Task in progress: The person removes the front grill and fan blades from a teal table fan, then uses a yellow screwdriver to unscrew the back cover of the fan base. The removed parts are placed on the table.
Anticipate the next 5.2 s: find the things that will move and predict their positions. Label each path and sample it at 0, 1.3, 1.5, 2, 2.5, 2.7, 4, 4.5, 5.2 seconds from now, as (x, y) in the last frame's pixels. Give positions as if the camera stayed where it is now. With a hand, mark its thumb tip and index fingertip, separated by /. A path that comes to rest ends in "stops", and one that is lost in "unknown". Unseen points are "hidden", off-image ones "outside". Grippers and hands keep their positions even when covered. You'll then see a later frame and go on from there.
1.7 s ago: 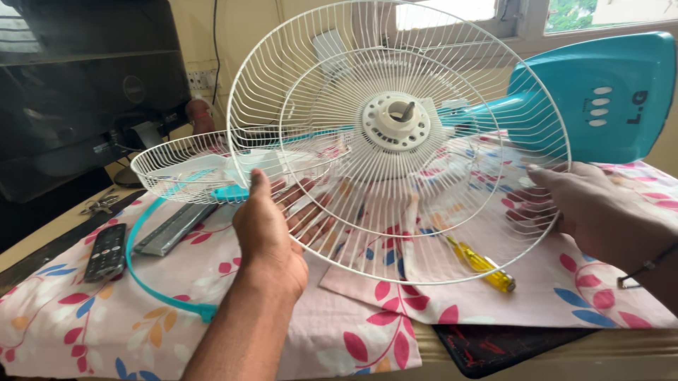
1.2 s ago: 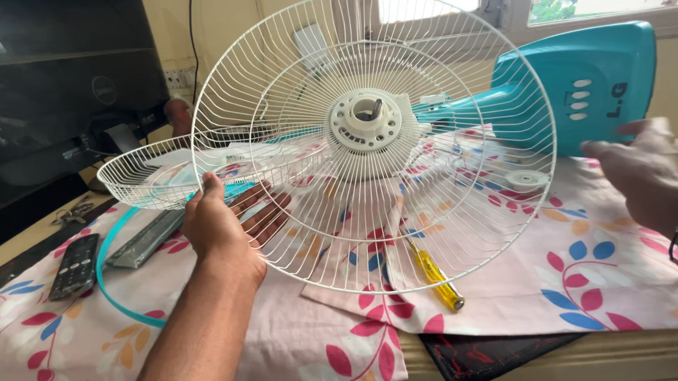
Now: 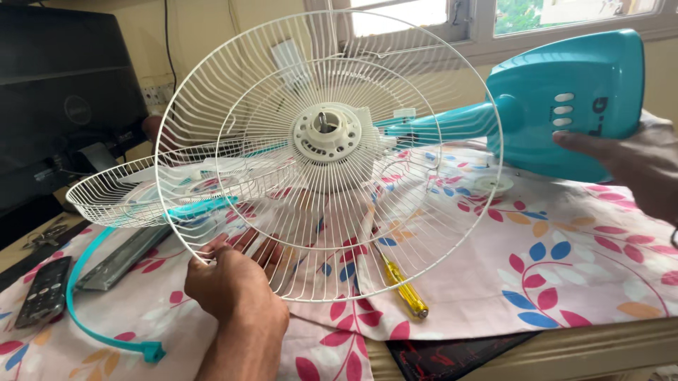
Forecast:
teal table fan: (408, 132) (381, 131) (373, 138) (397, 126) (408, 128) (409, 132) (403, 137) (406, 139) (410, 139)
white wire front grill with teal cap: (178, 185) (178, 185) (178, 185) (178, 185) (178, 185) (178, 185) (178, 185) (178, 185) (163, 181)
left hand: (224, 246)/(223, 238) (131, 214)/(158, 209) (125, 233)/(153, 226) (158, 219)/(181, 211) (160, 213)/(189, 209) (144, 173)/(185, 160) (193, 177)/(233, 181) (203, 176)/(240, 181) (212, 178)/(245, 181)
right hand: (555, 140)/(567, 125) (558, 141)/(562, 131) (544, 141)/(550, 126) (583, 121)/(588, 93) (612, 112)/(615, 89) (606, 118)/(608, 93) (593, 114)/(592, 98) (594, 134)/(601, 112) (591, 138)/(614, 120)

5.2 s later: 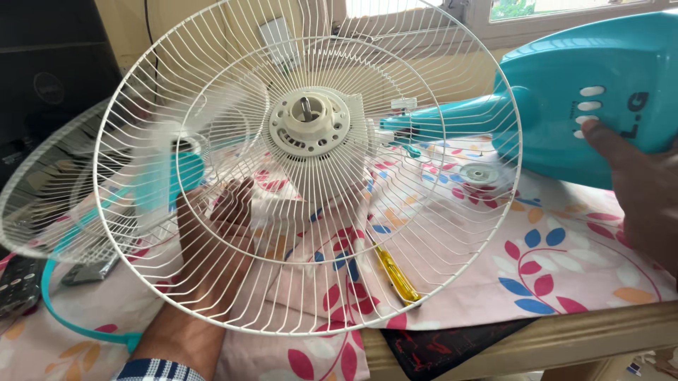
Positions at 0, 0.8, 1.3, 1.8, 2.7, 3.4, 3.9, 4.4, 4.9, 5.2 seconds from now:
teal table fan: (403, 127) (394, 123) (403, 122) (413, 117) (428, 118) (408, 118) (435, 97) (397, 109) (417, 103) (397, 101)
white wire front grill with teal cap: (132, 169) (107, 181) stops
left hand: (193, 167)/(230, 170) (183, 170)/(221, 167) (138, 245)/(185, 225) (211, 184)/(222, 177) (258, 117)/(251, 138) (232, 155)/(240, 135) (234, 94)/(255, 81) (220, 64)/(251, 72) (289, 174)/(283, 170) (330, 237)/(306, 228)
right hand: (588, 127)/(610, 109) (579, 127)/(605, 121) (582, 122)/(605, 100) (579, 110)/(588, 90) (641, 45)/(625, 79) (551, 103)/(530, 30) (530, 60)/outside (456, 69)/(444, 44) (461, 68)/(455, 62) (442, 60)/(434, 61)

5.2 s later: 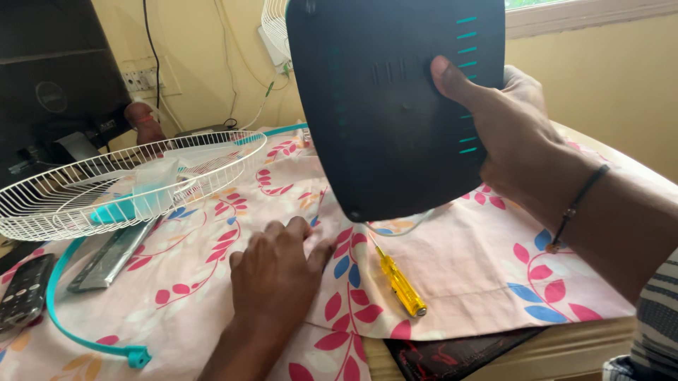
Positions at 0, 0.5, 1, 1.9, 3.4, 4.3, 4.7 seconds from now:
teal table fan: (394, 104) (385, 116) (389, 129) (306, 119) (348, 140) (350, 152) (355, 150)
yellow screwdriver: (398, 279) (398, 279) (398, 279) (486, 190) (445, 166) (402, 136) (393, 96)
left hand: (330, 242)/(306, 233) (277, 283)/(277, 259) (355, 180)/(329, 150) (266, 144)/(262, 113) (295, 154)/(286, 133) (308, 93)/(316, 89) (343, 92)/(306, 35)
right hand: (439, 61)/(432, 62) (424, 102)/(423, 98) (415, 183)/(450, 144) (493, 200)/(504, 203) (442, 194)/(445, 164) (385, 134)/(411, 125) (379, 103)/(386, 95)

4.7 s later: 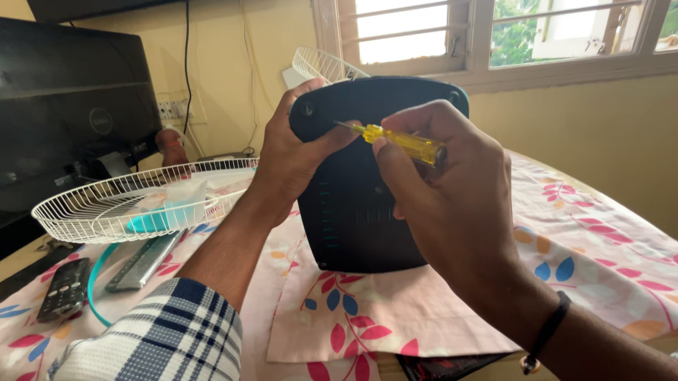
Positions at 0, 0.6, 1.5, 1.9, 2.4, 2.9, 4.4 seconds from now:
teal table fan: (362, 178) (370, 176) (366, 139) (364, 141) (365, 148) (359, 170) (362, 175)
yellow screwdriver: (394, 140) (395, 136) (387, 78) (360, 63) (360, 72) (359, 123) (354, 107)
left hand: (355, 130)/(326, 83) (364, 134)/(323, 87) (351, 56)/(333, 51) (352, 62)/(335, 58) (352, 78)/(337, 73) (350, 113)/(337, 94) (349, 101)/(340, 90)
right hand: (384, 142)/(389, 136) (386, 133)/(382, 121) (373, 67)/(373, 61) (353, 54)/(353, 49) (358, 71)/(361, 75) (354, 118)/(355, 106) (344, 109)/(349, 98)

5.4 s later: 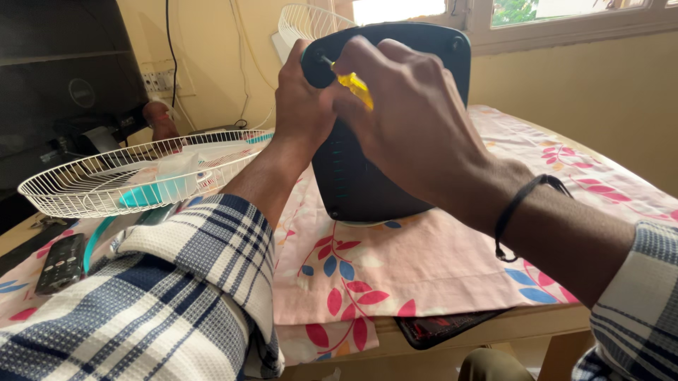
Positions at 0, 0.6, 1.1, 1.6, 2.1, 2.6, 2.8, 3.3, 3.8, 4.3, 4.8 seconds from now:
teal table fan: (362, 153) (369, 140) (361, 152) (366, 144) (366, 142) (363, 146) (365, 145) (367, 148) (372, 134) (371, 135) (369, 143)
yellow screwdriver: (353, 84) (356, 65) (339, 64) (357, 62) (360, 62) (355, 61) (352, 66) (367, 73) (370, 71) (369, 68) (351, 61)
left hand: (357, 72)/(336, 56) (352, 69)/(335, 63) (343, 71)/(331, 64) (358, 68)/(338, 61) (356, 66)/(337, 57) (358, 66)/(337, 59) (357, 70)/(339, 58) (358, 69)/(325, 47) (362, 75)/(330, 59) (361, 75)/(331, 56) (361, 69)/(320, 41)
right hand: (328, 96)/(342, 70) (343, 68)/(354, 61) (329, 66)/(338, 56) (355, 67)/(353, 46) (356, 67)/(357, 46) (351, 68)/(349, 49) (351, 70)/(345, 55) (360, 80)/(355, 64) (362, 63)/(368, 57) (370, 69)/(371, 59) (362, 76)/(361, 63)

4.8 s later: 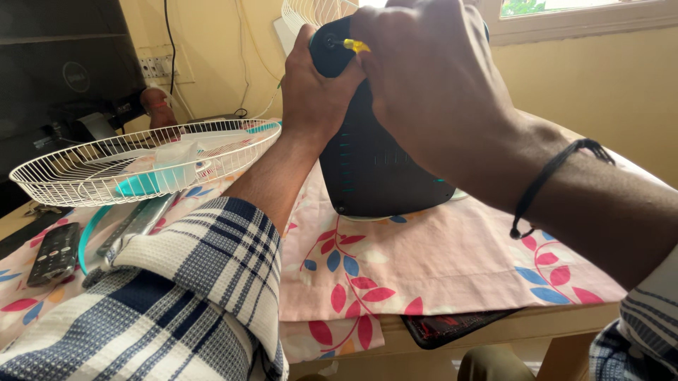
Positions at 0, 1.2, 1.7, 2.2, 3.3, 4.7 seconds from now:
yellow screwdriver: (357, 47) (374, 54) (364, 63) (375, 49) (373, 52) (360, 62)
left hand: (366, 57)/(322, 27) (372, 52)/(314, 28) (362, 64)/(340, 43) (368, 56)/(313, 28) (367, 57)/(341, 45) (355, 65)/(336, 58)
right hand: (369, 63)/(367, 49) (358, 50)/(370, 42) (364, 64)/(348, 52) (368, 54)/(378, 30) (374, 59)/(384, 40) (347, 59)/(357, 25)

